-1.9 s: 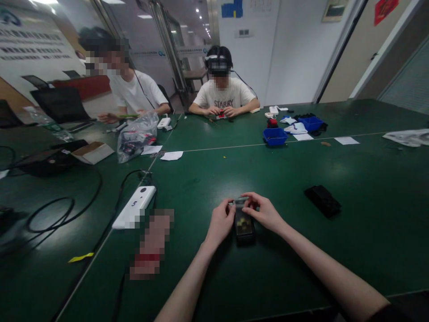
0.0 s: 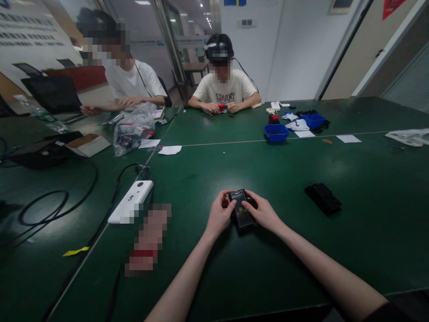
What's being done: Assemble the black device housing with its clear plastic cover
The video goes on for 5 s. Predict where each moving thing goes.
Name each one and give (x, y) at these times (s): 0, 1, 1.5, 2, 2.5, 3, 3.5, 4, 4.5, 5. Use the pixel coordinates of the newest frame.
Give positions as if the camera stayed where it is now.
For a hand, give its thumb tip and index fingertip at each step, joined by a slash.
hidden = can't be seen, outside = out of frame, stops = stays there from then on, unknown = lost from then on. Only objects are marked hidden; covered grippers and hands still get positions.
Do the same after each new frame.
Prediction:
black device housing: (241, 210) (285, 168) (290, 167) stops
black device housing: (324, 199) (324, 199) (324, 199) (314, 186) (250, 216) (246, 218) (245, 220) stops
clear plastic cover: hidden hidden hidden (309, 194) (309, 194) (309, 194) (309, 194) (296, 189) (262, 213) (248, 211)
left hand: (235, 201)/(234, 194) (237, 202)/(237, 196) (237, 202)/(237, 198) (237, 202)/(238, 199) (238, 202)/(242, 199) (233, 198)/(236, 201) stops
right hand: (242, 203)/(240, 191) (290, 174)/(284, 167) (292, 178)/(289, 168) (310, 181)/(313, 176) (251, 196)/(246, 196) (249, 199)/(245, 201) (266, 190)/(262, 184) (287, 190)/(289, 183) (259, 201)/(252, 195) (249, 205)/(247, 188)

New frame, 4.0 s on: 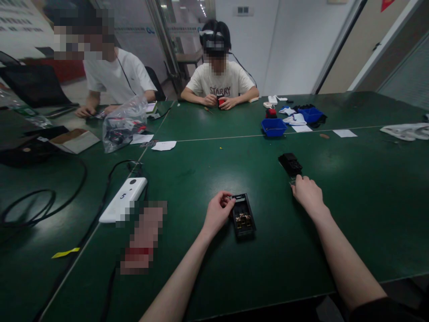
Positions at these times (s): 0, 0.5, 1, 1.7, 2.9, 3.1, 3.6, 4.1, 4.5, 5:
black device housing: (243, 216) (243, 216) (244, 219) (244, 218) (244, 218) (243, 217) (244, 215) (248, 209) (312, 186) (318, 192)
clear plastic cover: (294, 183) (260, 209) (247, 207) (244, 211) (243, 215) (243, 214) (247, 214) (251, 211) hidden hidden
right hand: (285, 185)/(287, 178) (257, 196)/(250, 190) (247, 201)/(245, 184) (243, 209)/(240, 191) (245, 210)/(238, 196) (244, 211)/(238, 194) (243, 208)/(240, 194) (245, 199)/(242, 188) (308, 188)/(298, 178) (294, 175)/(298, 164)

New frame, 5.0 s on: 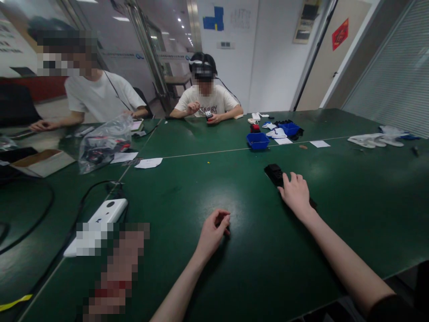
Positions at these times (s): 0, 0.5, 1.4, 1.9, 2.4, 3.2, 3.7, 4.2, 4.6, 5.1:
black device housing: (274, 174) (268, 178) (230, 229) stops
clear plastic cover: hidden hidden (273, 180) (273, 180) (273, 180) (260, 186) (247, 198) (231, 215) (233, 221) (232, 223)
left hand: (231, 216)/(231, 217) (230, 216)/(231, 216) (224, 214)/(225, 208) stops
right hand: (280, 185)/(283, 174) (267, 184)/(272, 172) (240, 207)/(237, 209) unknown

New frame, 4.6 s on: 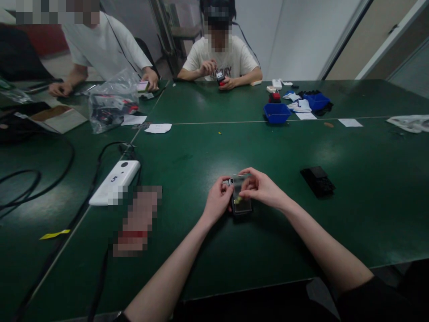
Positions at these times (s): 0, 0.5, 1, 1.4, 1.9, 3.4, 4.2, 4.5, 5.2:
left hand: (235, 186)/(233, 181) (235, 186)/(232, 181) (235, 186)/(232, 181) (235, 186)/(233, 181) (226, 180)/(228, 176) (232, 185)/(231, 179) (233, 184)/(230, 178) (232, 184)/(230, 180) (234, 186)/(234, 182)
right hand: (240, 196)/(238, 178) (239, 197)/(237, 180) (241, 190)/(237, 179) (240, 191)/(237, 179) (240, 189)/(238, 179) (239, 183)/(235, 184) (234, 193)/(234, 171) (234, 194)/(234, 178) (242, 185)/(242, 177)

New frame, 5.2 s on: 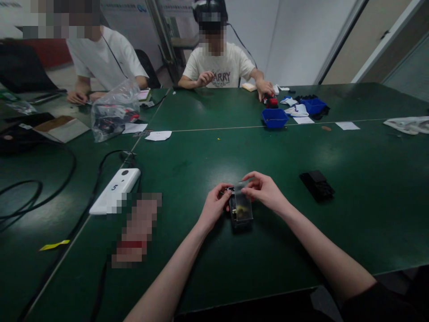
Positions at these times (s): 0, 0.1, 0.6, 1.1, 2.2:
black device housing: (241, 209) (240, 209) (241, 211) (239, 209) (274, 160)
clear plastic cover: (243, 202) (241, 204) (241, 205) (240, 207) (270, 160)
right hand: (241, 191)/(242, 182) (239, 193)/(240, 185) (237, 195)/(237, 187) (238, 196)/(236, 188) (273, 165)/(272, 148)

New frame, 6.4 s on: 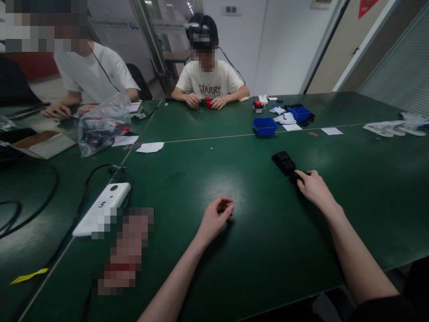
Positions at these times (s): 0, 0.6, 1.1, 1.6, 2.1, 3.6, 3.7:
black device housing: (304, 180) (304, 182) (306, 183) (305, 182) (308, 184) (311, 188) (311, 187)
left hand: (235, 206)/(234, 204) (234, 206)/(233, 204) (234, 207)/(233, 204) (273, 210)/(274, 201) (300, 186)/(298, 176) (311, 199)/(298, 182) (308, 195)/(297, 180)
right hand: (297, 179)/(296, 171) (298, 186)/(303, 171) (299, 188)/(308, 170) (297, 184)/(302, 182) (299, 179)/(299, 182) (306, 180)/(301, 182) (306, 179)/(302, 181)

